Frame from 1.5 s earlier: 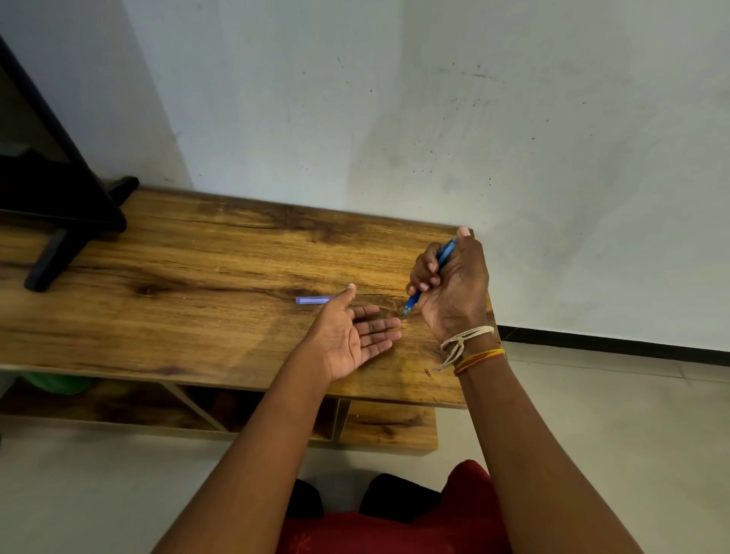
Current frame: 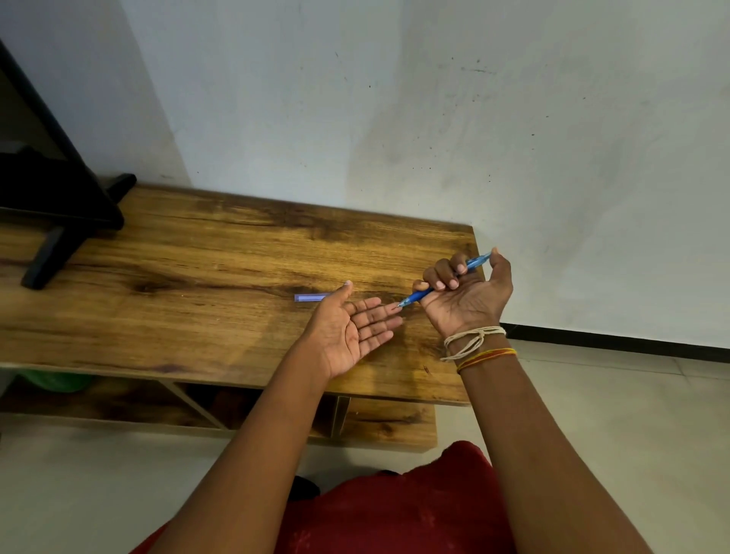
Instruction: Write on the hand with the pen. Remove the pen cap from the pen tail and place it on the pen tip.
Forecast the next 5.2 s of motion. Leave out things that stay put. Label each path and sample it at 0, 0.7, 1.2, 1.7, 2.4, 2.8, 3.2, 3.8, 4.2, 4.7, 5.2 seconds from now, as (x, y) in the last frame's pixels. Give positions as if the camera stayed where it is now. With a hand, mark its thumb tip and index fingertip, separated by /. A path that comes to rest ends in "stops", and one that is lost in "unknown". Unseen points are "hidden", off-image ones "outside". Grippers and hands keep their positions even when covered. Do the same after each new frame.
blue pen: (445, 280) (438, 281) (396, 288) (373, 287) (384, 305) (384, 305) (384, 305) (384, 305) (384, 305) (378, 295) (372, 285)
translucent purple tube: (316, 298) (316, 298) (316, 298) (316, 297) (350, 287) (359, 289) (360, 287) (359, 284) (353, 276) (352, 283) (333, 272)
small blue cap: hidden hidden hidden (440, 292) (437, 293) hidden hidden hidden (370, 266) (361, 266) (333, 256)
left hand: (352, 283)/(385, 304) (347, 277)/(382, 296) (304, 283)/(311, 276) (313, 298)/(308, 286) (346, 294)/(344, 287) (350, 293)/(352, 287) (350, 292)/(351, 284) (348, 287)/(349, 280) (342, 283)/(341, 276) (349, 298)/(347, 291) (340, 276)/(338, 290)
right hand: (490, 249)/(460, 273) (445, 264)/(443, 258) (395, 268)/(411, 277) (373, 282)/(387, 290) (436, 294)/(440, 293) (392, 274)/(397, 274) (380, 273)/(384, 273) (380, 273)/(382, 272) (389, 290)/(373, 266) (368, 275)/(367, 269) (373, 295)/(381, 297)

